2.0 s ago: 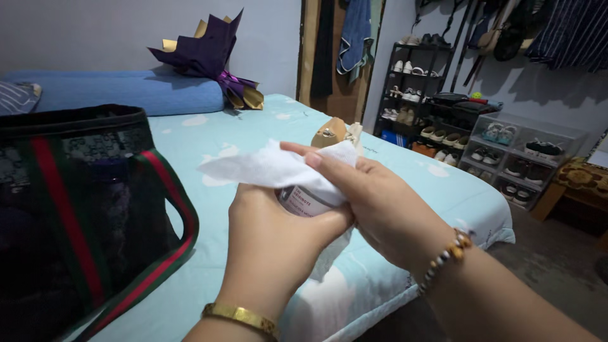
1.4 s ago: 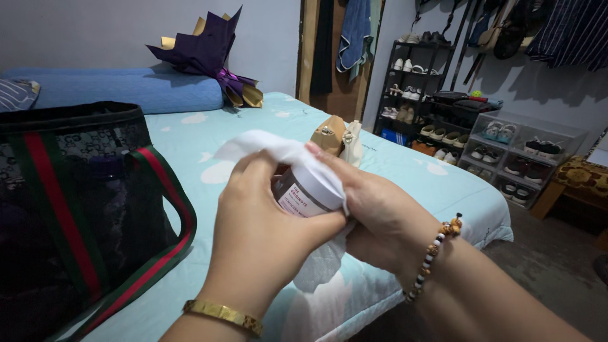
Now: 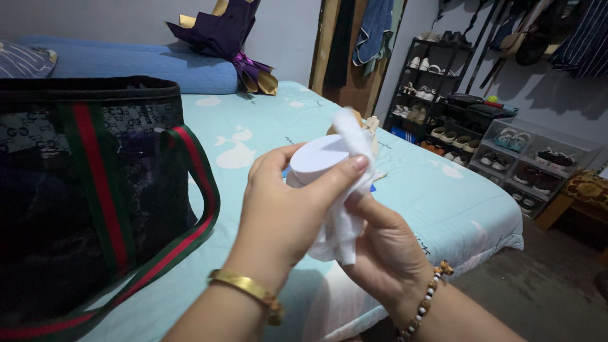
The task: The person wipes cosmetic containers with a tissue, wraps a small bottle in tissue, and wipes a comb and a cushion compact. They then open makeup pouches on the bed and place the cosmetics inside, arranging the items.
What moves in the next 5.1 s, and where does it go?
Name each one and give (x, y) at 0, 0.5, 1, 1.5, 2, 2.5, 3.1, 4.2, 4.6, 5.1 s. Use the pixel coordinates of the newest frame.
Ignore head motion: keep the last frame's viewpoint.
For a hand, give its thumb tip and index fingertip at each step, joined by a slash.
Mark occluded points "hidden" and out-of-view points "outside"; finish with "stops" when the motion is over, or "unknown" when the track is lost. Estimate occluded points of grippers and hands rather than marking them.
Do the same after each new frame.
white tissue: (344, 214) (391, 230) (406, 227) (382, 229) (385, 226) (377, 214) (395, 240) (399, 211) (379, 222) (345, 218)
clear cosmetic jar with pink label: (328, 185) (389, 177) (398, 177) (371, 193) (374, 188) (372, 175) (378, 196) (374, 177) (352, 184) (326, 161)
white jar lid: (321, 157) (314, 118) (330, 139) (370, 166) (375, 163) (368, 150) (385, 170) (389, 167) (368, 174) (315, 142)
left hand: (356, 161)/(328, 156) (292, 103)/(320, 111) (302, 125)/(359, 136) (393, 174)/(370, 151) (386, 183)/(382, 149) (360, 162)/(345, 135) (404, 199)/(381, 149) (413, 198)/(389, 139) (391, 210)/(362, 154) (338, 157)/(308, 130)
right hand: (354, 188)/(326, 169) (404, 183)/(363, 173) (415, 170)/(372, 161) (397, 167)/(358, 165) (388, 166)/(353, 166) (396, 150)/(354, 147) (378, 171)/(350, 189) (400, 150)/(365, 153) (366, 167)/(326, 173) (347, 168)/(306, 175)

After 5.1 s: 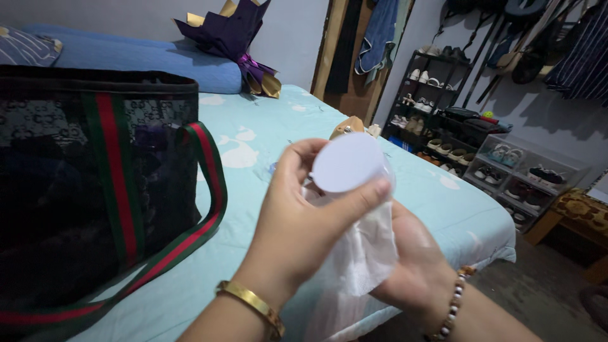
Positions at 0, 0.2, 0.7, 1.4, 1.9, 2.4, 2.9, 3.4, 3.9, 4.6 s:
white tissue: (366, 242) (350, 236) (391, 220) (443, 261) (440, 200) (415, 168) (325, 205) (336, 210) (362, 191) (403, 251)
clear cosmetic jar with pink label: (353, 182) (345, 169) (365, 197) (445, 219) (414, 188) (373, 146) (101, 67) hidden hidden hidden
white jar lid: (348, 164) (330, 148) (365, 186) (450, 202) (419, 168) (379, 122) (120, 62) hidden hidden hidden
white-lidded jar with dark label: (328, 179) (328, 179) (328, 179) (328, 179) hidden hidden hidden hidden hidden (323, 191)
left hand: (377, 184)/(338, 149) (348, 167)/(324, 143) (394, 220)/(358, 169) (492, 246)/(431, 188) (483, 220)/(434, 180) (408, 144)/(367, 141) (125, 68)/(90, 55) (159, 164)/(151, 163) (345, 148)/(323, 126) (347, 197)/(341, 171)
right hand: (371, 189)/(328, 193) (392, 180)/(331, 194) (395, 167)/(362, 171) (452, 194)/(423, 203) (466, 202)/(427, 184) (415, 156)/(387, 144) (335, 164)/(322, 161) (341, 169)/(326, 170) (388, 172)/(355, 180) (451, 223)/(403, 219)

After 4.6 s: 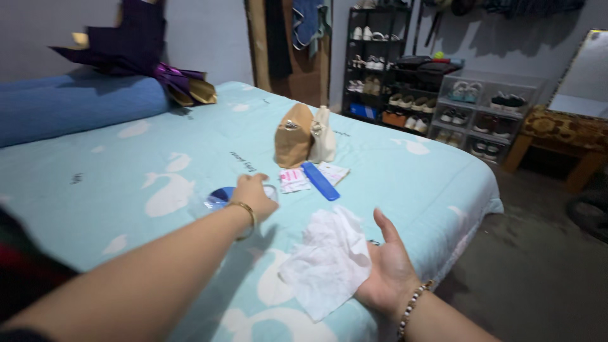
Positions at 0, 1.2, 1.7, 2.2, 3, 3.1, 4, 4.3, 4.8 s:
white tissue: (326, 258) (295, 174) (273, 265) outside outside outside (266, 241) (255, 212) (243, 225)
white-lidded jar with dark label: (268, 194) (311, 243) (181, 242) hidden hidden hidden (221, 197) (216, 188) (208, 176)
left hand: (276, 204)/(265, 177) (259, 220)/(289, 202) (258, 309)/(194, 220) outside/(196, 270) unknown
right hand: (367, 214)/(321, 222) (377, 142)/(324, 154) (298, 219)/(245, 170) outside/(219, 237) outside/(294, 338) outside/(297, 323) (297, 194)/(265, 170) (280, 149)/(251, 152) (259, 195)/(238, 148)

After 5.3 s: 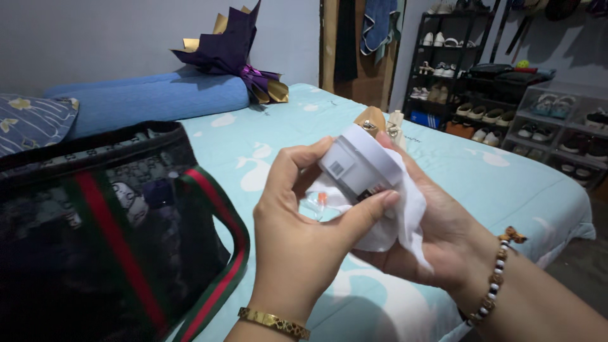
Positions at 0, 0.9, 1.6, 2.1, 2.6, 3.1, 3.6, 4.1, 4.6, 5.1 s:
white tissue: (394, 219) (367, 193) (402, 254) (421, 280) (386, 232) (374, 230) (364, 219) (298, 135) (237, 208) (244, 235)
white-lidded jar with dark label: (359, 166) (287, 186) (370, 203) (391, 203) (369, 201) (342, 198) (317, 177) (238, 163) (50, 151) hidden
left hand: (386, 203)/(334, 156) (336, 198)/(280, 156) (409, 247)/(354, 172) (440, 237)/(377, 171) (379, 202)/(370, 172) (342, 210)/(350, 178) (305, 132)/(374, 170) (223, 123)/(267, 162) (110, 146)/(93, 162) (133, 201)/(111, 215)
right hand: (387, 137)/(345, 174) (359, 140)/(325, 162) (381, 185)/(354, 193) (409, 192)/(371, 204) (390, 228)/(370, 175) (385, 183)/(351, 167) (376, 192)/(349, 143) (298, 140)/(293, 114) (224, 185)/(177, 182) (238, 214)/(191, 221)

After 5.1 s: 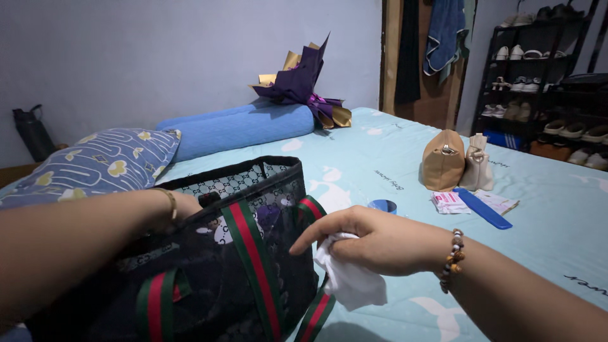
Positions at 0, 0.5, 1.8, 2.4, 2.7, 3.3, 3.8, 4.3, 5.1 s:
white tissue: (350, 276) (344, 173) (341, 184) (405, 173) (504, 232) (477, 205) (527, 301) (533, 273) outside
black mesh tote bag with striped straps: (195, 261) (200, 265) (211, 258) (222, 243) stops
clear plastic bag with orange item: (404, 232) (404, 232) (404, 232) (404, 232) (404, 232) (399, 224) (401, 285) (412, 294) (434, 287)
pink and white wipes packet: (448, 201) (448, 201) (448, 201) (448, 201) (448, 201) (447, 193) (464, 265) (592, 314) (592, 314)
left hand: (233, 227)/(211, 238) (112, 268)/(65, 284) (79, 243)/(82, 236) (194, 192)/(202, 165) (409, 230)/(408, 210) (406, 237)/(397, 229) (404, 310)/(378, 288) (507, 253)/(508, 261) (421, 298)/(410, 299)
right hand: (343, 253)/(297, 256) (326, 160)/(273, 163) (329, 160)/(306, 162) (407, 152)/(383, 140) (478, 201)/(472, 209) (431, 205)/(445, 188) (469, 282)/(458, 259) (568, 262)/(538, 253) outside/(537, 268)

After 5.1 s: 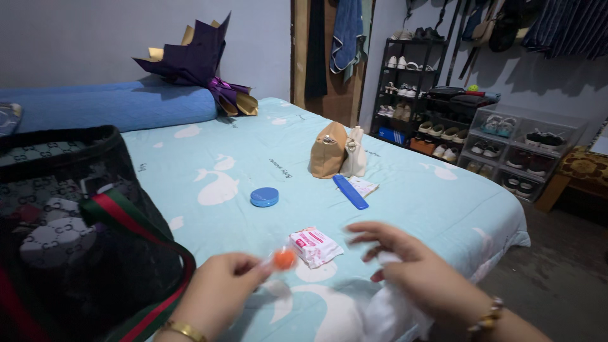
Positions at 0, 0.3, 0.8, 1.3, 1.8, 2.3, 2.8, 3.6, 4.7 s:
white tissue: (389, 304) (343, 311) (378, 220) (339, 307) (334, 314) (340, 293) (337, 310) (336, 311) (325, 308)
clear plastic bag with orange item: (282, 258) (286, 217) (311, 239) (289, 239) (308, 213) (297, 266) (301, 265) (304, 253) (283, 267)
left hand: (269, 270)/(264, 272) (277, 213)/(282, 223) (281, 240)/(292, 242) (270, 231)/(275, 228) (283, 209)/(293, 204) (286, 240)/(295, 238) (309, 256)/(306, 248) (291, 237)/(296, 245) (282, 242)/(300, 248)
right hand: (390, 279)/(356, 233) (291, 263)/(282, 238) (350, 196)/(336, 199) (296, 255)/(291, 263) (295, 237)/(283, 264) (333, 210)/(303, 239) (306, 228)/(317, 232) (310, 236)/(298, 240) (288, 245)/(292, 227)

